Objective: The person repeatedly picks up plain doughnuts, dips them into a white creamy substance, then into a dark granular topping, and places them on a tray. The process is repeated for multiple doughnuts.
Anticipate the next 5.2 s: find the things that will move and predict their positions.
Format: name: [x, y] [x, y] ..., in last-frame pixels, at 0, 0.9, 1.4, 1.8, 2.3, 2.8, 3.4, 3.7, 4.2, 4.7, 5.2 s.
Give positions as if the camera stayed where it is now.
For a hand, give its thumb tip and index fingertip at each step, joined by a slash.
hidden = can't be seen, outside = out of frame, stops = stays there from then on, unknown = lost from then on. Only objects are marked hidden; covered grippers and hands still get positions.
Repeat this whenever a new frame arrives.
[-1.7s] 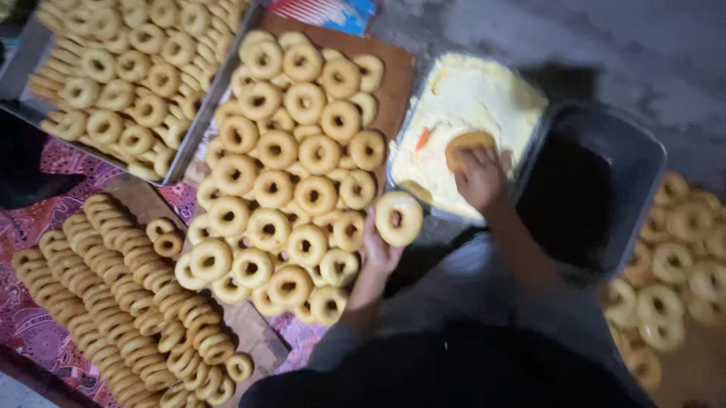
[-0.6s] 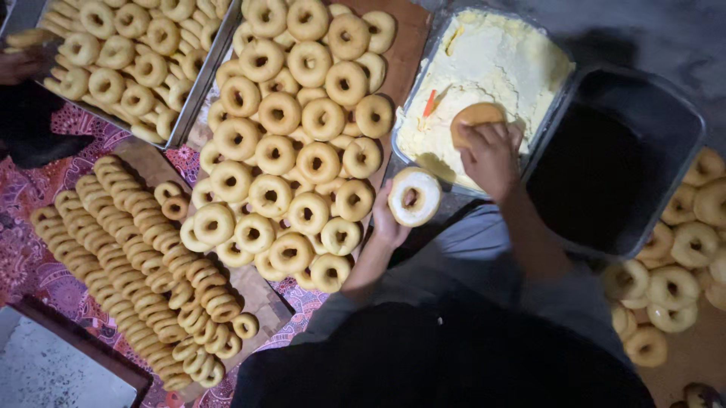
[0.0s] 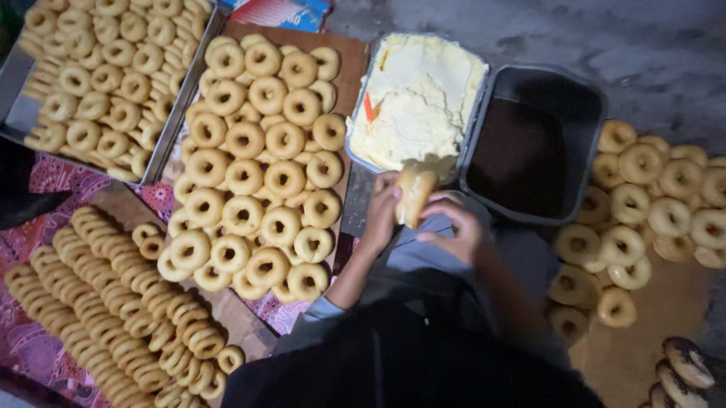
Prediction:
doughnut with cream and sprinkles: [421, 196] [499, 191] [502, 184] [513, 172] [643, 295] [679, 337] [695, 339] stops
doughnut with cream and sprinkles: [406, 193] [435, 216] [413, 195] [440, 227] [418, 221] [426, 233] [541, 177] [513, 184] [622, 296] [699, 314] [699, 314]
left hand: [399, 188]/[409, 180] [407, 192]/[436, 193] [388, 180]/[416, 180] [414, 211]/[440, 222] [402, 206]/[423, 206] [406, 209]/[425, 216] [455, 232]/[480, 241] [456, 232]/[482, 242] [433, 217]/[458, 225] [417, 201]/[439, 202] [383, 193]/[404, 198]
right hand: [422, 237]/[425, 216] [465, 219]/[480, 194] [482, 213]/[488, 173] [495, 186]/[497, 171] [628, 314]/[628, 300] [674, 354]/[676, 358] [512, 184]/[510, 179] [503, 188]/[505, 178] [634, 308]/[642, 297] [681, 342]/[706, 347] [623, 345]/[694, 341]

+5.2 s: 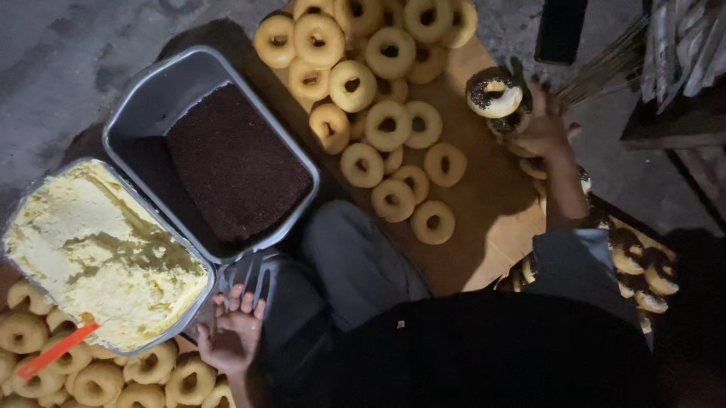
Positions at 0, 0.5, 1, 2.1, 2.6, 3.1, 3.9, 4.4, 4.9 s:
plain doughnut: hidden hidden [447, 15] [427, 189] [431, 211] stops
plain doughnut: hidden hidden hidden hidden [390, 60] [355, 91] stops
plain doughnut: hidden hidden hidden hidden hidden [343, 2] [375, 125] [368, 124] [368, 124]
left hand: [197, 326]/[220, 299] [202, 325]/[223, 298] [205, 327]/[224, 303] [199, 291]/[218, 270] [200, 299]/[220, 276] [194, 312]/[219, 283] [190, 315]/[220, 285] [183, 332]/[216, 296] [185, 321]/[218, 289]
right hand: [498, 140]/[531, 78] [461, 88]/[510, 26] [445, 4]/outside [438, 153]/[435, 153] [404, 49]/[419, 36] outside [411, 79]/[412, 70] unknown

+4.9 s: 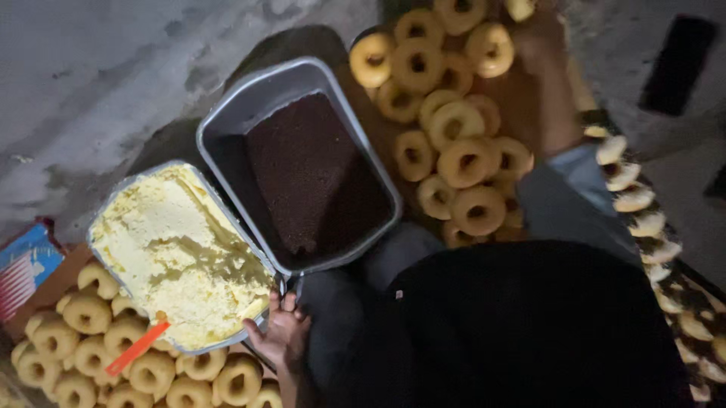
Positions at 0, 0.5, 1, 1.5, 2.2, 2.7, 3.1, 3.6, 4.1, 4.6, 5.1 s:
doughnut with cream and sprinkles: hidden outside outside [157, 324] [157, 335] [170, 357] outside outside outside outside [273, 348]
doughnut with cream and sprinkles: hidden [327, 288] [266, 301] [231, 326] [246, 313] [249, 316] [254, 343] [270, 338] [284, 337] [274, 336] [290, 324]
left hand: [239, 321]/[273, 294] [295, 319]/[329, 297] [254, 319]/[260, 294] [217, 351]/[221, 317] [227, 333]/[225, 308] [227, 335]/[230, 311] [234, 362]/[238, 329] [258, 358]/[268, 317] [253, 357]/[263, 320] [258, 353]/[269, 319] [262, 339]/[276, 306]

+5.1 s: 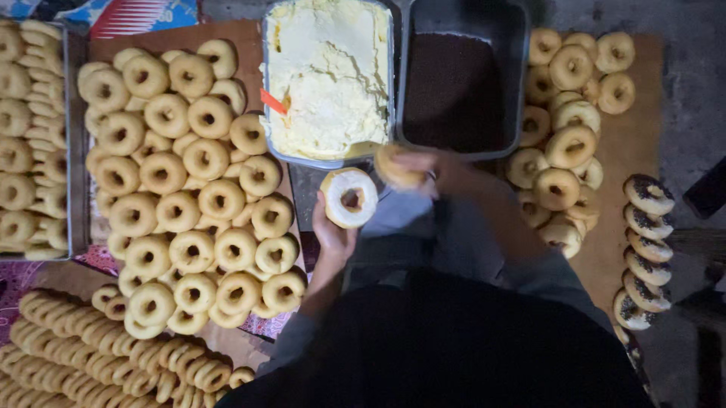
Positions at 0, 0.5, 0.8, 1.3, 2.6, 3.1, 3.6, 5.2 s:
doughnut with cream and sprinkles: [399, 165] [451, 113] [519, 164] [658, 160] [650, 173] stops
doughnut with cream and sprinkles: [349, 198] [392, 208] [377, 205] [349, 209] [477, 129] [643, 163] [637, 156] [652, 148]
left hand: [320, 194]/[346, 178] [361, 198]/[387, 192] [359, 200]/[367, 190] [315, 198]/[337, 205] [394, 187]/[416, 185] [364, 177]/[392, 176] [361, 177]/[389, 179] [354, 178]/[386, 177]
right hand: [412, 185]/[395, 154] [445, 122]/[443, 119] [542, 169]/[533, 157] [660, 167]/[676, 169] [478, 136]/[475, 124] [646, 177]/[650, 168] [633, 158]/[646, 162] unknown

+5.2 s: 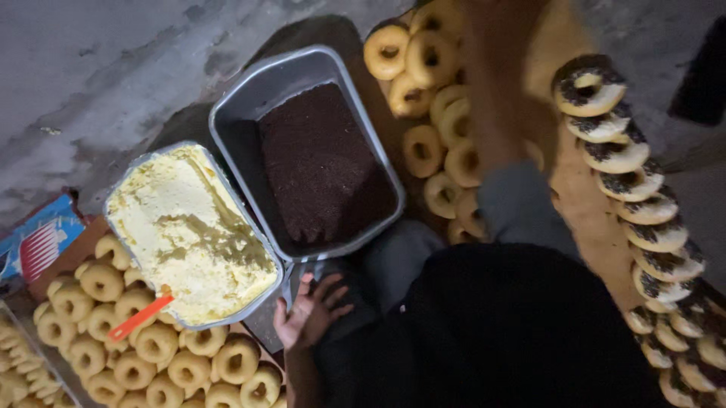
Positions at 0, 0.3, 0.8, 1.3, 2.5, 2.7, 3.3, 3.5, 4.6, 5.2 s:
doughnut with cream and sprinkles: hidden [321, 277] [173, 272] [211, 346] [276, 343] [300, 341] [265, 311] [292, 194] [568, 35] [565, 60]
doughnut with cream and sprinkles: hidden [324, 324] [260, 371] hidden outside outside [293, 306] [281, 289] [308, 263] [324, 228]
left hand: [275, 299]/[309, 274] [286, 296]/[310, 264] [263, 340]/[281, 312] [240, 302]/[248, 276] [266, 361]/[256, 320] [282, 362]/[279, 308] [286, 286]/[305, 256] [270, 283]/[285, 254] [273, 273]/[293, 249] [306, 261]/[318, 251]

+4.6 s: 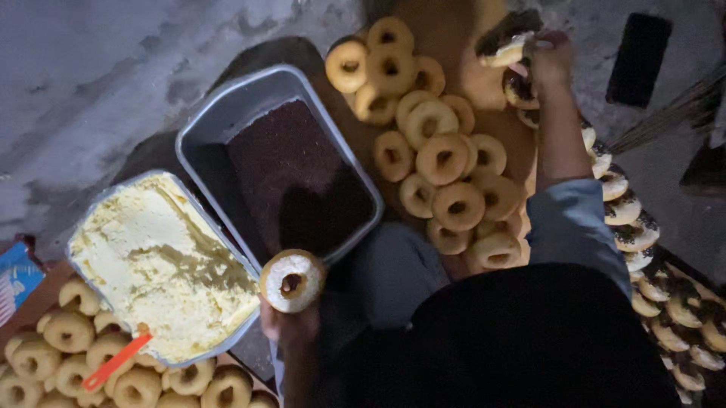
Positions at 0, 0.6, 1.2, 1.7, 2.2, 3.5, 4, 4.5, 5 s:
doughnut with cream and sprinkles: [508, 40] [509, 61] stops
doughnut with cream and sprinkles: [292, 281] [306, 239] [308, 183] [498, 42] [498, 35] stops
plain doughnut: [442, 159] [442, 159] [442, 159] [442, 159] [442, 159] [442, 159] [442, 159] [440, 160] [382, 171]
left hand: [257, 296]/[275, 269] [290, 279]/[301, 268] [241, 347]/[251, 332] [226, 344]/[241, 333] [213, 352]/[229, 338] [195, 379]/[213, 357] outside outside/[191, 396] outside/[206, 390]
right hand: [530, 40]/[542, 24] [336, 199]/[326, 196] [347, 156]/[338, 141] [522, 39]/[533, 18] [498, 84]/[532, 24] [436, 122]/[469, 76] [479, 58]/[526, 3] [448, 109]/[476, 77] [386, 124]/[397, 111]

